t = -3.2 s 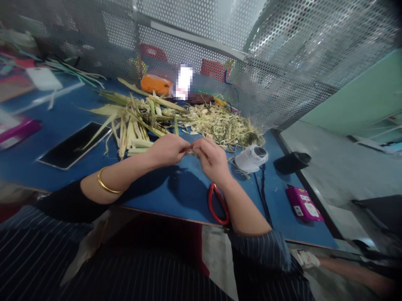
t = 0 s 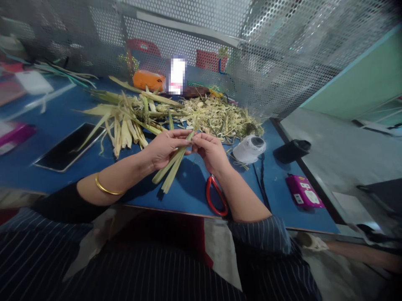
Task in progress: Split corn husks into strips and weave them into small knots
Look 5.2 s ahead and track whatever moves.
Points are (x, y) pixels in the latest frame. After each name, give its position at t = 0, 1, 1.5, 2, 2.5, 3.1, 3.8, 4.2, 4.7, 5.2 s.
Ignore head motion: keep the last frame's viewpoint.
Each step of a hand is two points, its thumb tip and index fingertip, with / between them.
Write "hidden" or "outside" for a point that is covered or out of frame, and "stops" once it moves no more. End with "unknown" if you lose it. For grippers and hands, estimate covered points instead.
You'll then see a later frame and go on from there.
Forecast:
small bundle of pale green corn husks: (176, 161) (176, 181) (176, 178) (176, 177) (177, 178) (176, 181) (174, 184) stops
left hand: (192, 142)/(195, 133) (177, 161)/(183, 147) (181, 154)/(185, 153) (182, 149)/(182, 151) (181, 152)/(182, 153) (187, 151)/(186, 153) (185, 157)/(186, 159) (186, 158)/(186, 160) (190, 156)/(188, 158) (188, 153)/(187, 154)
right hand: (193, 138)/(195, 143) (183, 155)/(185, 156) (180, 155)/(185, 157) (185, 153)/(188, 160) (188, 153)/(187, 159) (188, 155)/(189, 162) (188, 148)/(187, 153) (186, 144)/(186, 151) (201, 139)/(198, 139) (190, 151)/(189, 153)

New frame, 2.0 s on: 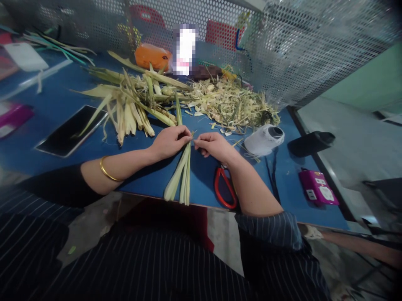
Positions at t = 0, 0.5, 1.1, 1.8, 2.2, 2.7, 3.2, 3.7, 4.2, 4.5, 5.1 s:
small bundle of pale green corn husks: (183, 167) (184, 168) (183, 171) (181, 174) (181, 174) (181, 171) (181, 173) (181, 172) (179, 170) (176, 170) (172, 168)
left hand: (190, 138)/(190, 140) (189, 141)/(189, 142) (196, 139)/(194, 142) (193, 147)/(194, 148) (194, 147)/(194, 149) (199, 145)/(196, 147) (197, 142)/(195, 143) (195, 145)/(193, 142) (185, 142)/(191, 142) stops
right hand: (193, 142)/(197, 149) (197, 142)/(195, 149) (197, 144)/(197, 151) (196, 136)/(196, 142) (195, 132)/(195, 140) (211, 127)/(208, 127) (199, 140)/(198, 142) (201, 135)/(199, 133) (194, 143)/(190, 140) stops

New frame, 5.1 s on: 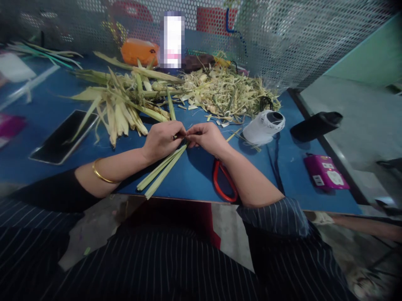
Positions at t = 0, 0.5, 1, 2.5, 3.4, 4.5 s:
left hand: (181, 136)/(185, 137) (180, 136)/(185, 136) (180, 134)/(185, 135) (184, 127)/(178, 129) (188, 130)/(181, 131) (192, 140)/(190, 141)
right hand: (187, 138)/(184, 138) (186, 139)/(182, 137) (189, 135)/(186, 137) (187, 133)/(190, 136) (190, 130)/(191, 132) (188, 129)/(187, 131)

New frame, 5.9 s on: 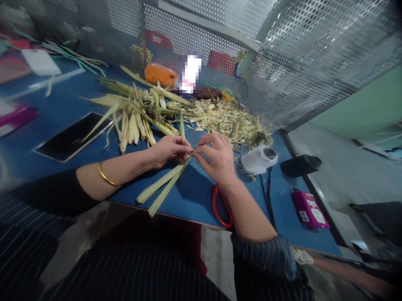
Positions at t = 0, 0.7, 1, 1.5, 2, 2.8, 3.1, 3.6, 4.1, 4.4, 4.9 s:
small bundle of pale green corn husks: (170, 179) (170, 179) (169, 179) (164, 173) (163, 174) (166, 167) (166, 170) (170, 174) (176, 170) (175, 166) (162, 161)
left hand: (196, 150)/(189, 150) (196, 155)/(191, 152) (195, 155)/(190, 152) (190, 152)/(191, 152) (190, 148)/(195, 149) (182, 139)/(179, 144) (187, 139)/(183, 144) (190, 142)/(186, 148) (198, 142)/(193, 139) (199, 148)/(198, 154) (196, 139)/(191, 144)
right hand: (195, 152)/(194, 154) (193, 154)/(189, 148) (191, 161)/(188, 156) (193, 158)/(192, 157) (193, 151)/(194, 148) (199, 149)/(199, 154) (198, 148)/(197, 155) (193, 150)/(194, 158) (200, 145)/(198, 152) (209, 142)/(206, 148) (199, 150)/(197, 157)

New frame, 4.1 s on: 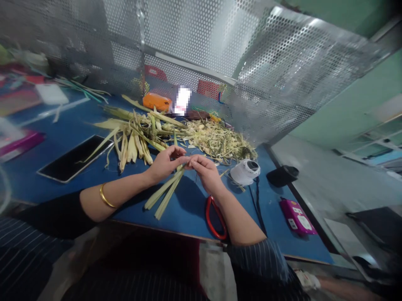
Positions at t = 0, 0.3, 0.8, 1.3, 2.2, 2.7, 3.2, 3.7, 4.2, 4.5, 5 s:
small bundle of pale green corn husks: (171, 185) (170, 180) (159, 177) (158, 159) (162, 144) (165, 146) (165, 144) (162, 173) (166, 172) (171, 170) (176, 179)
scissors with red and yellow handles: (214, 209) (214, 209) (214, 209) (214, 209) (194, 201) (189, 194) (199, 193) (199, 198) stops
left hand: (190, 158)/(186, 156) (191, 163)/(191, 169) (188, 156)/(184, 160) (182, 152)/(176, 154) (174, 145)/(173, 148) (170, 148)/(170, 152) (176, 148)/(173, 151) (193, 158)/(186, 161) (181, 148)/(184, 156) (181, 148)/(184, 147) (182, 149)/(181, 149)
right hand: (191, 161)/(190, 167) (199, 158)/(197, 163) (191, 166)/(189, 171) (209, 178)/(209, 175) (200, 197)/(181, 185) (203, 184)/(175, 184) (196, 182)/(185, 186) (197, 162)/(196, 160) (208, 150)/(214, 140) (184, 156)/(183, 161) (179, 162)/(178, 169)

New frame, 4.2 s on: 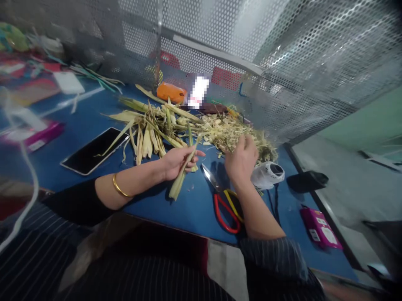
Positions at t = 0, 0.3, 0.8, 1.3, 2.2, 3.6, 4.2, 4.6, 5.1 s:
small bundle of pale green corn husks: (182, 171) (188, 170) (193, 180) (198, 184) (200, 176) (219, 159) (196, 179) (205, 183) (194, 172)
left hand: (199, 146)/(203, 155) (199, 147)/(203, 146) (201, 148)/(200, 147) (202, 153)/(196, 154) (203, 148)/(199, 152) (199, 160)/(200, 162) (203, 160)/(203, 162) (201, 151)/(200, 154) (201, 149)/(201, 153)
right hand: (227, 149)/(234, 138) (203, 156)/(201, 161) (198, 162)/(196, 169) (194, 166)/(196, 174) (198, 163)/(200, 170) (215, 157)/(212, 153) (212, 155)/(211, 160) (202, 165)/(201, 173) (209, 164)/(205, 172)

